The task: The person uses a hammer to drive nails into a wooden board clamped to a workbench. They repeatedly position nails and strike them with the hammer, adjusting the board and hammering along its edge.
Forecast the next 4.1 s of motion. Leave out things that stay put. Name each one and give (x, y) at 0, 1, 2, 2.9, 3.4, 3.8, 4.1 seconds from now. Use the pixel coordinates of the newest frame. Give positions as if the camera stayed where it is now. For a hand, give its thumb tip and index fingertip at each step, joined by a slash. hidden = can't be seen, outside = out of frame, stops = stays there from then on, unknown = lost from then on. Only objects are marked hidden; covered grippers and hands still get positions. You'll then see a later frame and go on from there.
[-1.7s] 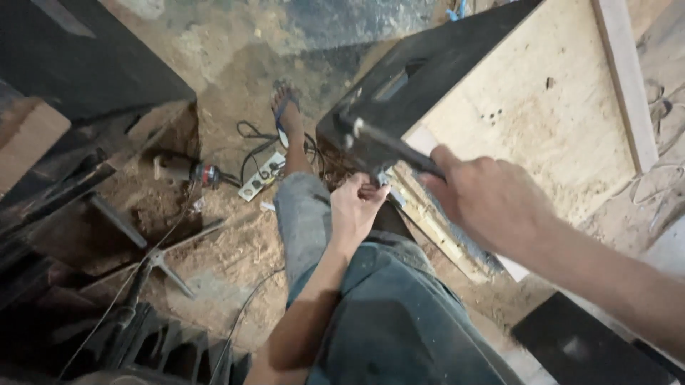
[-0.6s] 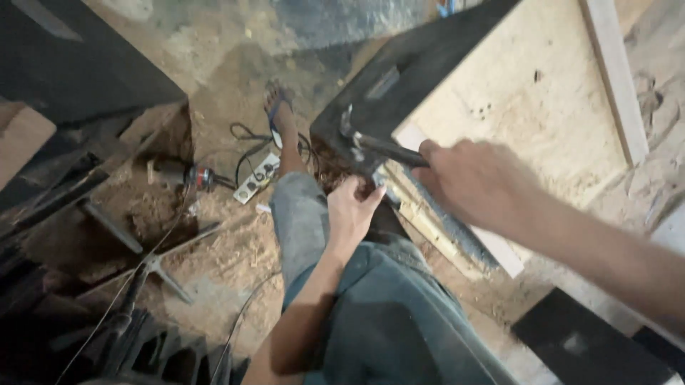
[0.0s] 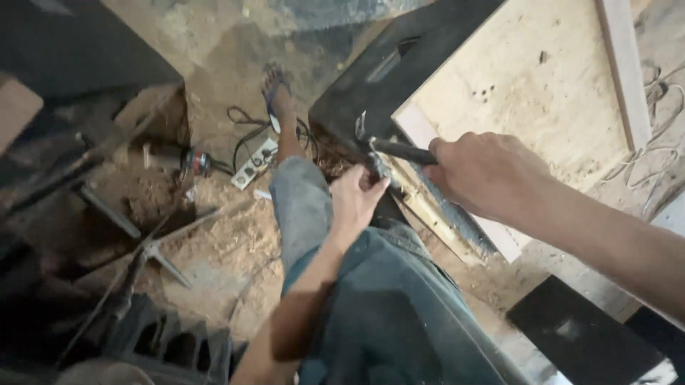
claw hammer with dark handle: (420, 156) (431, 167) (434, 162) (435, 197) (555, 235) (491, 350) (457, 358)
black-handled chisel: (384, 178) (391, 186) (397, 188) (398, 214) (400, 179) (408, 178) (424, 230)
left hand: (386, 181)/(373, 190) (396, 191)/(382, 194) (402, 187)/(387, 191) (411, 212)/(397, 207) (403, 187)/(399, 185) (427, 191)/(392, 159) (440, 246)/(427, 228)
right hand: (432, 179)/(452, 177) (451, 188)/(460, 182) (449, 183)/(462, 178) (453, 200)/(462, 201) (550, 261)/(559, 289) (486, 360)/(482, 378) (448, 369)/(443, 383)

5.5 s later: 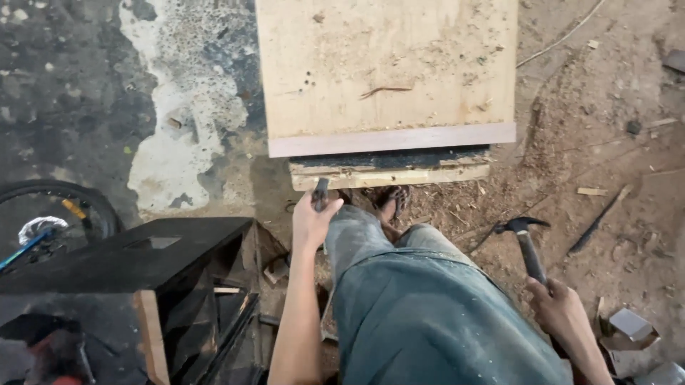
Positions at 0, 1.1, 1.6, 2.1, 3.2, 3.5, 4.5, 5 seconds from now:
claw hammer with dark handle: (534, 266) (510, 275) (514, 252) (525, 231) (532, 220) (528, 219) stops
black-handled chisel: (320, 196) (465, 181) (460, 185) (460, 177) (457, 179) (458, 175) stops
left hand: (339, 201)/(327, 205) (481, 180)/(481, 165) (475, 184)/(479, 171) (477, 184)/(474, 170) (467, 185)/(477, 163) (468, 180)/(476, 164) stops
right hand: (531, 278)/(531, 299) (506, 288)/(507, 300) (504, 260)/(507, 276) (523, 241)/(519, 260) (519, 230)/(518, 243) (520, 229)/(517, 243) (510, 227)/(511, 240) (521, 229)/(519, 245)

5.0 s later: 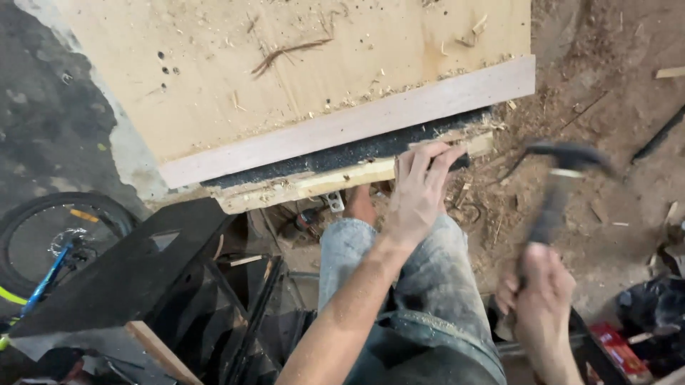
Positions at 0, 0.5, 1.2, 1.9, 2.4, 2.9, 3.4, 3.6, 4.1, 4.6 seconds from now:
claw hammer with dark handle: (545, 225) (505, 223) (490, 230) (485, 222) (475, 229) (477, 229) (492, 231) (475, 227) (468, 238) (540, 267)
black-handled chisel: (431, 165) (423, 160) (416, 165) (404, 166) (390, 172) (379, 172) (380, 177) (378, 176) (377, 175) (297, 207)
left hand: (450, 167)/(457, 143) (440, 164)/(452, 142) (437, 172)/(442, 141) (429, 168)/(437, 145) (416, 172)/(429, 149) (403, 172)/(415, 150) (401, 175)/(409, 151) (407, 183)/(407, 153) (403, 182)/(410, 161) (301, 186)/(311, 166)
right hand: (541, 241)/(536, 271) (520, 237)/(514, 268) (491, 249)/(481, 272) (478, 244)/(481, 270) (467, 248)/(470, 274) (460, 248)/(456, 271) (468, 242)/(466, 269) (456, 244)/(456, 270) (457, 252)/(455, 282) (535, 283)/(520, 303)

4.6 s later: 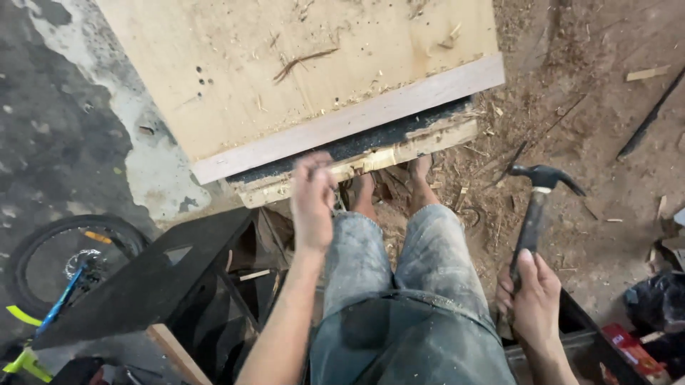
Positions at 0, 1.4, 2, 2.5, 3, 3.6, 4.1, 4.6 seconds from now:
claw hammer with dark handle: (529, 237) outside (660, 231) (562, 241) (533, 227) stops
black-handled chisel: (319, 184) (386, 173) (417, 175) (400, 169) (400, 171) (417, 192) (402, 171) (403, 175)
left hand: (322, 167)/(329, 150) (414, 159)/(374, 183) (444, 177)/(445, 151) (435, 170)/(436, 150) (426, 174)/(441, 153) (449, 187)/(446, 166) (450, 172)/(437, 152) (432, 175)/(434, 164)
right hand: (526, 251)/(515, 271) outside (651, 237)/(637, 257) (557, 252)/(548, 272) (528, 238)/(514, 257) stops

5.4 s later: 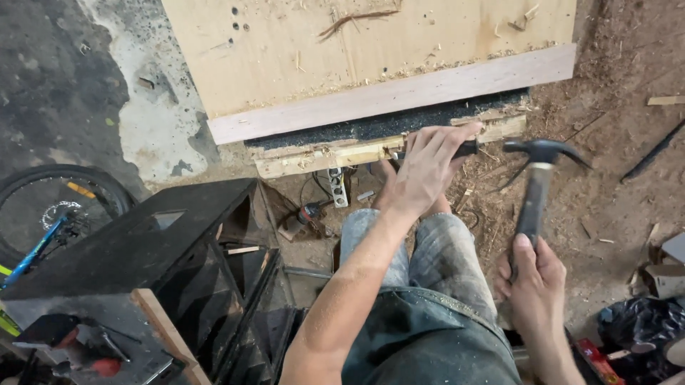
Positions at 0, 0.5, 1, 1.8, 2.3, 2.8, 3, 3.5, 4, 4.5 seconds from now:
claw hammer with dark handle: (529, 220) (538, 216) (527, 214) (532, 211) (544, 200) (535, 213) (525, 218) (536, 217) (542, 214) (534, 213)
black-handled chisel: (435, 153) (433, 150) (428, 153) (423, 151) (418, 150) (423, 159) (422, 160) (427, 158) (430, 158) (426, 153)
left hand: (467, 161)/(475, 126) (464, 158)/(471, 129) (450, 168)/(472, 143) (444, 155)/(461, 137) (440, 161)/(458, 133) (456, 172)/(473, 160) (454, 181)/(469, 168) (446, 178)/(461, 174) (457, 176)/(469, 174) (454, 171)/(463, 167)
right hand: (515, 238)/(504, 254) (536, 229)/(525, 248) (519, 232)/(513, 251) (510, 225)/(513, 253) (522, 214)/(510, 227) (524, 227)/(509, 242) (518, 232)/(506, 248) (527, 232)/(511, 248) (534, 230)/(520, 248) (526, 232)/(514, 251)

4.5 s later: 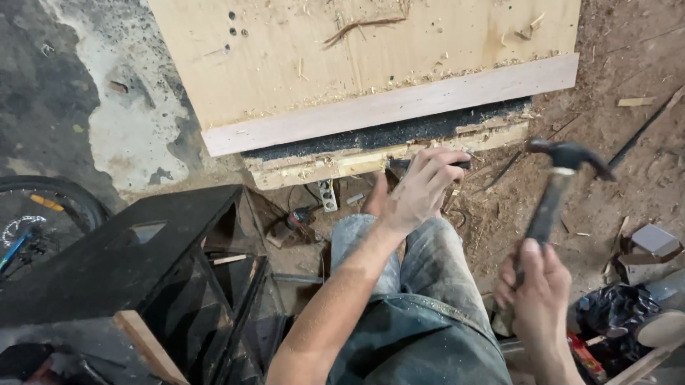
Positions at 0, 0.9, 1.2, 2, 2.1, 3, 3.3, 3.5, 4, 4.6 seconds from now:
claw hammer with dark handle: (542, 222) (501, 225) (506, 218) (491, 229) (503, 215) (511, 220) (505, 219) (478, 225) (582, 289) (617, 260)
black-handled chisel: (429, 164) (423, 161) (420, 158) (418, 166) (416, 155) (415, 163) (413, 159) (413, 158) (407, 165) (466, 190)
left hand: (457, 180)/(467, 176) (450, 180)/(455, 172) (447, 178)/(454, 176) (409, 159)/(429, 159) (436, 172)/(446, 171) (437, 172)/(443, 168) (431, 178)/(439, 164) (394, 183)/(387, 173) (403, 171)/(399, 163) (461, 203)/(471, 158)
right hand: (534, 241)/(524, 261) (510, 236)/(508, 259) (497, 236)/(500, 263) (499, 234)/(502, 264) (482, 236)/(497, 267) (486, 225)/(489, 261) (492, 228)/(478, 252) (471, 235)/(467, 260) (568, 291)/(556, 311) (603, 270)/(594, 292)

